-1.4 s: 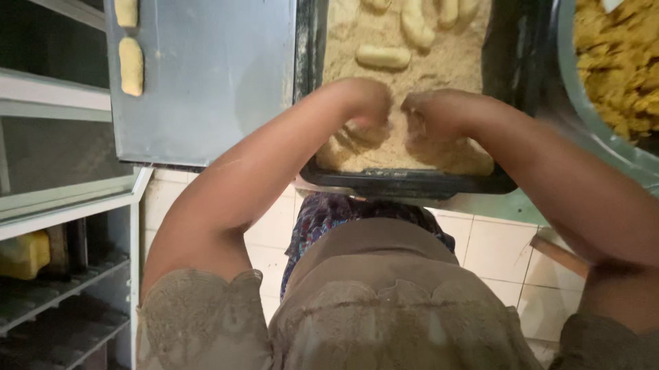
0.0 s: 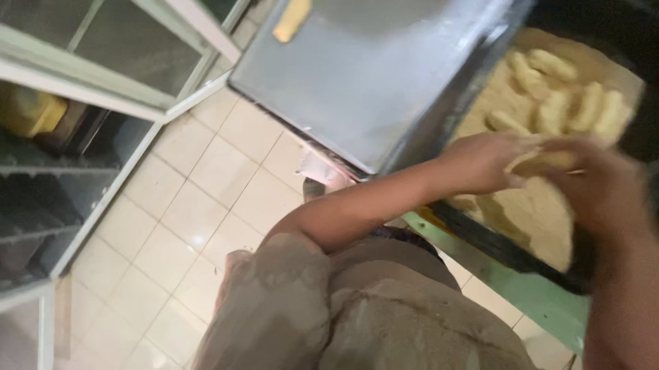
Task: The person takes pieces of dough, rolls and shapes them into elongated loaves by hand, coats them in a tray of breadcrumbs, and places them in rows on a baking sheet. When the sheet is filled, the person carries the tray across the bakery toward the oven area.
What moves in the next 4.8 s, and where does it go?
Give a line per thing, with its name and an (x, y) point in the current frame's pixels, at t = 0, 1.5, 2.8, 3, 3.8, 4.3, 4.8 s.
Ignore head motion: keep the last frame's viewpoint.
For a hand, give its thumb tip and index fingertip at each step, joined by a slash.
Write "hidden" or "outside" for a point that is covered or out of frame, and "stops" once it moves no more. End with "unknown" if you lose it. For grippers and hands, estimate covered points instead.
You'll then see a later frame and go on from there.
elongated dough piece: (540, 162) (277, 74) (269, 68) stops
elongated dough piece: (506, 123) (506, 123) (506, 123) (502, 128) (519, 140) (533, 151) (528, 160)
left hand: (519, 183)/(537, 143) (277, 100)/(278, 89) (383, 99)/(395, 81) (484, 134)/(498, 122) (435, 185)/(441, 163) (505, 164)/(521, 147) (523, 135)/(527, 145)
right hand: (542, 167)/(553, 145) (291, 84)/(296, 59) (444, 119)/(458, 95) (499, 135)/(508, 121) (457, 199)/(466, 168) (565, 166)/(551, 166) (560, 138)/(547, 143)

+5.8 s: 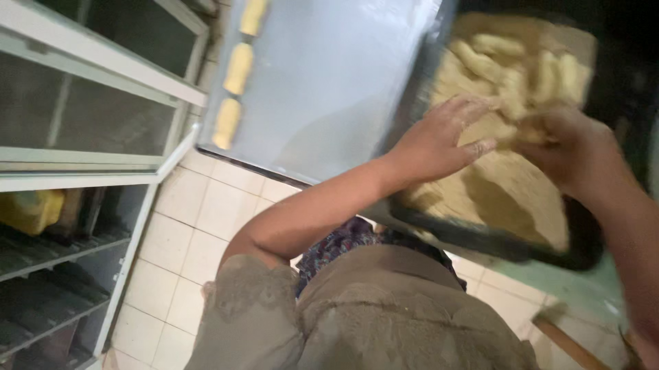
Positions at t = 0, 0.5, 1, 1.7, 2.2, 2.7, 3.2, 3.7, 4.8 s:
elongated dough piece: (523, 137) outside outside outside outside outside stops
elongated dough piece: (514, 91) (514, 91) (514, 91) (514, 91) (514, 91) (514, 91) (483, 138) hidden (501, 136)
left hand: (485, 147)/(496, 101) (339, 13)/outside (347, 30)/outside (346, 38)/(331, 6) (331, 32)/outside (340, 54)/(346, 15) (463, 149)/(470, 142) (454, 159)/(460, 144) (483, 149)/(486, 119)
right hand: (518, 142)/(530, 117) outside outside outside outside unknown

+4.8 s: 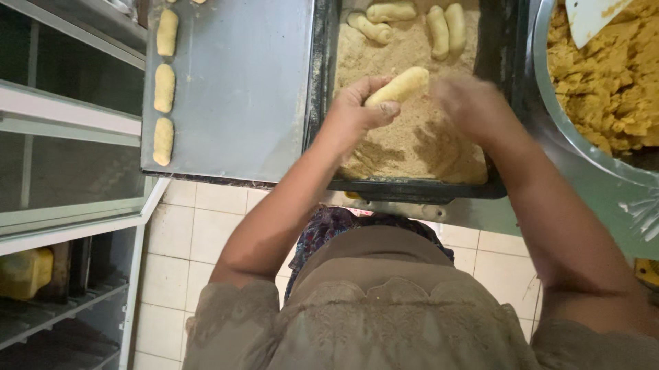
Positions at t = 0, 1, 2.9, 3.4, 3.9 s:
elongated dough piece: (398, 88) outside outside outside outside
left hand: (397, 106)/(395, 80) (279, 57)/(269, 33) (276, 64)/(264, 31) (274, 56)/(273, 27) (341, 79)/(347, 50)
right hand: (434, 87)/(432, 76) outside outside unknown

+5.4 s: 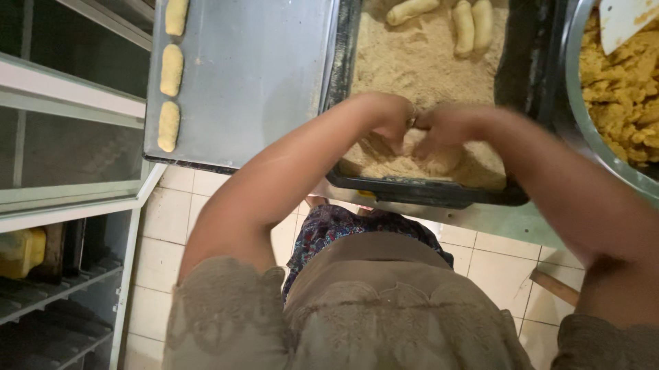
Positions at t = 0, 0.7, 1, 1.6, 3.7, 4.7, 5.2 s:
elongated dough piece: (414, 120) (432, 100) (446, 84) outside outside stops
elongated dough piece: (412, 10) (412, 10) (412, 10) (412, 10) (412, 10) (433, 125) (433, 110)
left hand: (397, 151)/(418, 118) (439, 99)/(437, 79) (447, 108)/(444, 89) (313, 37)/(307, 4) (290, 42)/outside (423, 139)/(423, 133) (416, 153)/(417, 140)
right hand: (417, 153)/(415, 126) (446, 77)/(438, 61) (453, 89)/(456, 61) outside outside (429, 133)/(420, 117) (438, 145)/(431, 123)

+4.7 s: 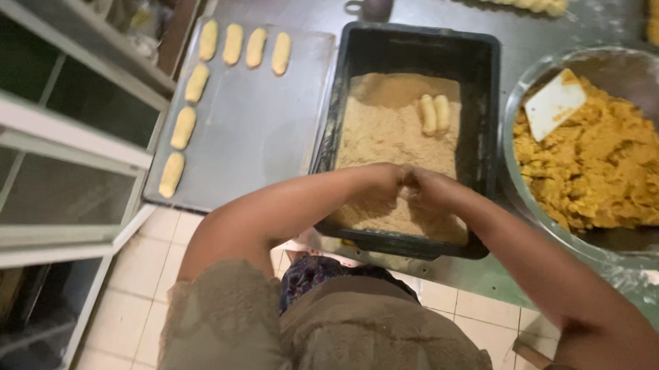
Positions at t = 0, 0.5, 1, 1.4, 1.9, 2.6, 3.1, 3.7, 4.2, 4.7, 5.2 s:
elongated dough piece: (408, 189) (407, 177) (406, 163) (416, 168) (370, 122) (321, 71) (319, 67) (303, 62) stops
elongated dough piece: (427, 114) (427, 114) (427, 114) (427, 114) (427, 114) (427, 114) (427, 114) (427, 114) (435, 111) (393, 144) (399, 188)
left hand: (400, 201)/(400, 196) (393, 213)/(395, 202) (408, 193)/(403, 182) (415, 192)/(409, 182) (399, 192)/(400, 167) (322, 127)/(318, 99) (334, 129)/(331, 100) (294, 105)/(294, 80) (249, 96)/(244, 80) (321, 127)/(325, 103) (387, 191)/(390, 182)
right hand: (404, 196)/(396, 181) (413, 207)/(406, 187) (408, 176)/(410, 167) (412, 175)/(408, 165) (429, 182)/(420, 163) (320, 71)/(317, 66) (314, 56)/(319, 35) (299, 11)/(314, 2) (437, 129)/(450, 104) (397, 155)/(404, 133) (396, 190)/(396, 180)

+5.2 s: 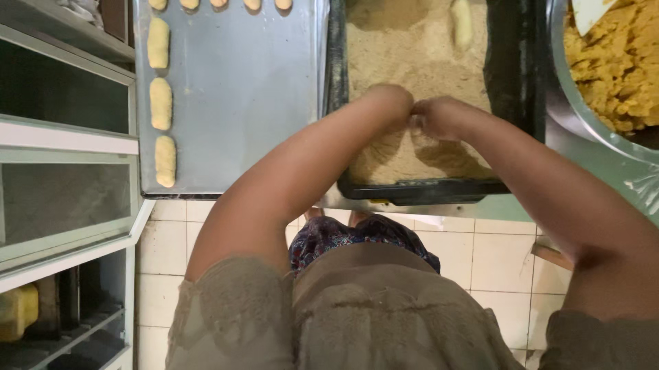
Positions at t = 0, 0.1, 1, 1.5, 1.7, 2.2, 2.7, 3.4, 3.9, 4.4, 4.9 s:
elongated dough piece: (415, 121) (416, 118) (431, 81) (433, 80) (434, 86) (455, 82) (348, 71) (226, 59) (230, 45) (219, 60) (215, 63)
left hand: (402, 128)/(403, 116) (393, 130)/(394, 118) (427, 115)/(415, 107) (424, 96)/(426, 95) (424, 98)/(427, 99) (441, 105)/(430, 82) (408, 141)/(407, 115) (216, 67)/(210, 48) (240, 98)/(229, 66) (245, 106)/(235, 78) (190, 92)/(185, 77)
right hand: (411, 123)/(408, 112) (409, 122)/(412, 111) (434, 66)/(427, 57) (433, 75)/(434, 62) (444, 85)/(440, 52) (445, 86)/(455, 51) (442, 127)/(435, 107) (231, 56)/(229, 26) (230, 50)/(238, 32) (227, 60)/(222, 35) (223, 61)/(213, 31)

